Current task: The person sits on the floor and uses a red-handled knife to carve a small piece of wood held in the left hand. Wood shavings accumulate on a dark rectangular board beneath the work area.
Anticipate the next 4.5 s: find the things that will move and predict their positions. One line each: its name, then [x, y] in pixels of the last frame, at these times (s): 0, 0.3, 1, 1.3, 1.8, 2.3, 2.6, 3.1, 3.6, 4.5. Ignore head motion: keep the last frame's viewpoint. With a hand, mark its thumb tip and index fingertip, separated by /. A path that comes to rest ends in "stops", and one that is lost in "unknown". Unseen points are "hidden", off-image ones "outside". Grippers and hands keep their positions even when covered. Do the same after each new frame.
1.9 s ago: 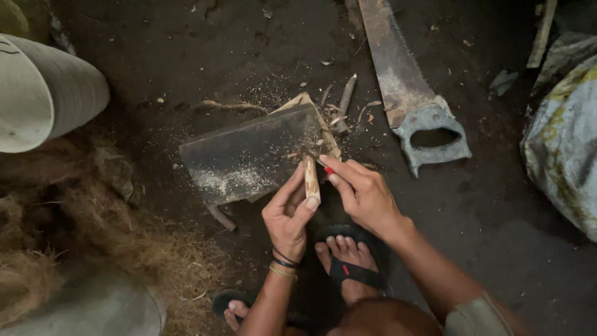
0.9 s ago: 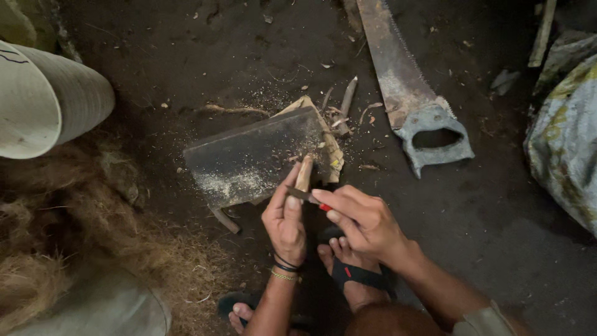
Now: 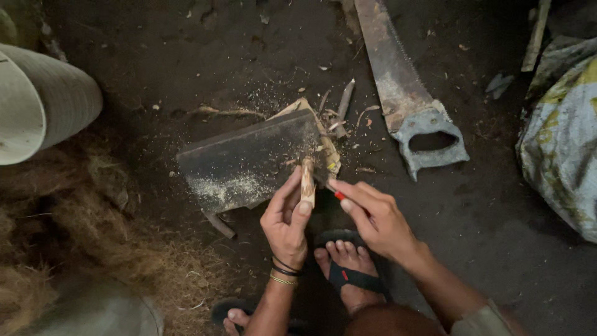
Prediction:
red-handled knife: [339, 195] [335, 209] [336, 189] [332, 199] [333, 195] [335, 205] [332, 209] [339, 180] [337, 188] [336, 185]
right hand: [345, 203]/[331, 180] [343, 215]/[328, 195] [342, 196]/[330, 175] [342, 207]/[327, 185] [339, 202]/[328, 180] [343, 210]/[330, 188] [337, 215]/[326, 191] [342, 187]/[334, 165] [342, 194]/[332, 171] [342, 191]/[330, 169]

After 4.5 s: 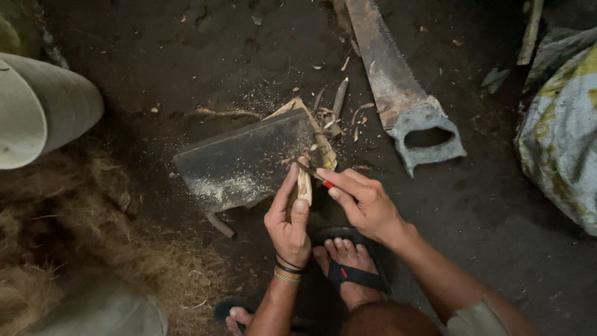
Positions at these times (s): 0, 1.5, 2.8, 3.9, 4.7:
left hand: [301, 197]/[294, 167] [321, 203]/[296, 169] [314, 201]/[295, 167] [317, 202]/[297, 166] [321, 206]/[299, 170]
right hand: [333, 190]/[322, 169] [327, 184]/[318, 161] [340, 199]/[323, 176] [342, 189]/[325, 167] [348, 193]/[328, 172]

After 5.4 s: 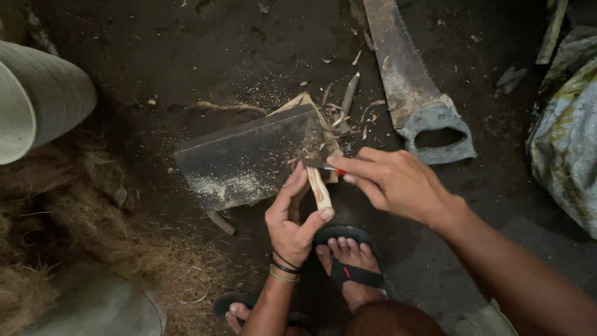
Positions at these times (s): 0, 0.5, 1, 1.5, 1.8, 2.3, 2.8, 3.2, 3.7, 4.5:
small piece of wood: [318, 187] [318, 185] [314, 185] [314, 184] [313, 182] [314, 184] [318, 184] [310, 182] [307, 181] [306, 185]
red-handled knife: [340, 172] [337, 165] [342, 188] [339, 199] [332, 183] [328, 169] [334, 187] [331, 188] [344, 203] [323, 174]
left hand: [329, 209]/[305, 171] [327, 210]/[305, 170] [317, 210]/[301, 172] [314, 203]/[301, 168] [314, 203]/[302, 168] [314, 202]/[307, 169] [320, 208]/[305, 171] [314, 202]/[297, 169] [312, 204]/[298, 169] [304, 203]/[297, 172]
right hand: [352, 181]/[331, 158] [348, 172]/[332, 155] [348, 196]/[337, 173] [345, 208]/[333, 181] [338, 192]/[327, 168] [336, 177]/[326, 156] [341, 196]/[330, 172] [338, 196]/[324, 173] [353, 212]/[335, 187] [328, 182]/[320, 160]

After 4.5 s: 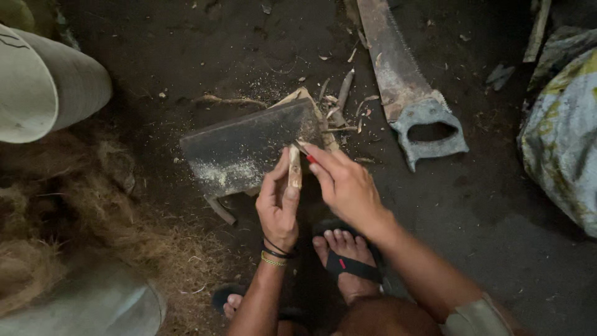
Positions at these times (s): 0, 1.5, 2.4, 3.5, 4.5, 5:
small piece of wood: [295, 169] [289, 165] [293, 168] [292, 178] [280, 191] [284, 190]
red-handled knife: [311, 159] [314, 180] [321, 188] [336, 165] [312, 204] [310, 188]
left hand: [292, 185]/[287, 159] [281, 184]/[282, 156] [289, 183]/[285, 158] [251, 172]/[272, 159] [287, 192]/[276, 195] [289, 192]/[280, 193]
right hand: [315, 167]/[308, 146] [316, 187]/[310, 163] [327, 195]/[317, 174] [317, 190]/[319, 168] [320, 215]/[306, 189] [314, 196]/[300, 171]

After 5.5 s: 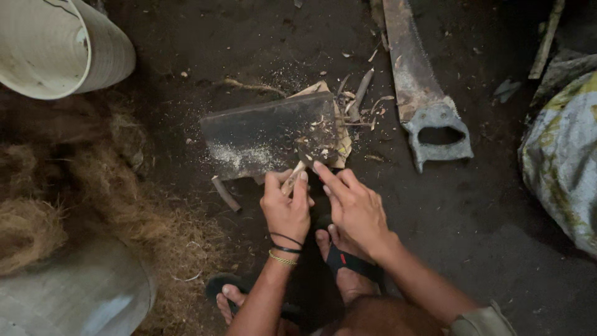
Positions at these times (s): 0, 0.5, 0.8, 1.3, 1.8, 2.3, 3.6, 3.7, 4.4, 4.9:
red-handled knife: [324, 176] [328, 192] [327, 169] [325, 169] [328, 172] [321, 182] [328, 184] [328, 189] [326, 165] [323, 173]
left hand: [302, 174]/[295, 177] [296, 172]/[294, 176] [293, 172]/[292, 177] [299, 175]/[297, 179] [292, 182]/[308, 190] [294, 181]/[307, 196] stops
right hand: [328, 191]/[318, 163] [332, 203]/[321, 174] [330, 184]/[320, 158] [330, 187]/[319, 158] [334, 181]/[322, 156] [329, 195]/[314, 170] [334, 194]/[320, 171] [334, 201]/[320, 175] [334, 178]/[321, 153] [329, 188]/[315, 162]

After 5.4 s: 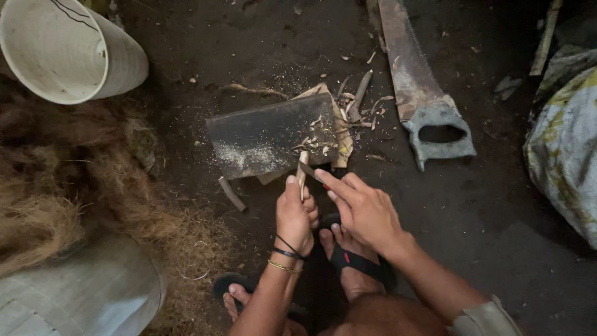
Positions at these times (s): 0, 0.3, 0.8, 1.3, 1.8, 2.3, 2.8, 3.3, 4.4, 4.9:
small piece of wood: [302, 175] [299, 176] [313, 179] [318, 168] [306, 178] [307, 177] [308, 176] [309, 177] [304, 167] [301, 166]
red-handled knife: [326, 184] [319, 166] [353, 168] [360, 174] [337, 196] [331, 205] [329, 202] [332, 186] [335, 166] [326, 186]
left hand: [289, 178]/[303, 198] [287, 178]/[303, 197] [299, 183]/[303, 205] [314, 188]/[318, 175] [295, 179]/[312, 187] [295, 178]/[308, 192] [297, 178]/[311, 191] [297, 179]/[311, 192] [288, 166]/[286, 164] [314, 183]/[299, 172]
right hand: [333, 195]/[319, 171] [324, 179]/[311, 154] [337, 181]/[340, 152] [330, 194]/[336, 187] [346, 205]/[333, 177] [339, 216]/[323, 189] [337, 211]/[320, 185] [331, 199]/[313, 172] [340, 174]/[331, 147] [333, 195]/[321, 169]

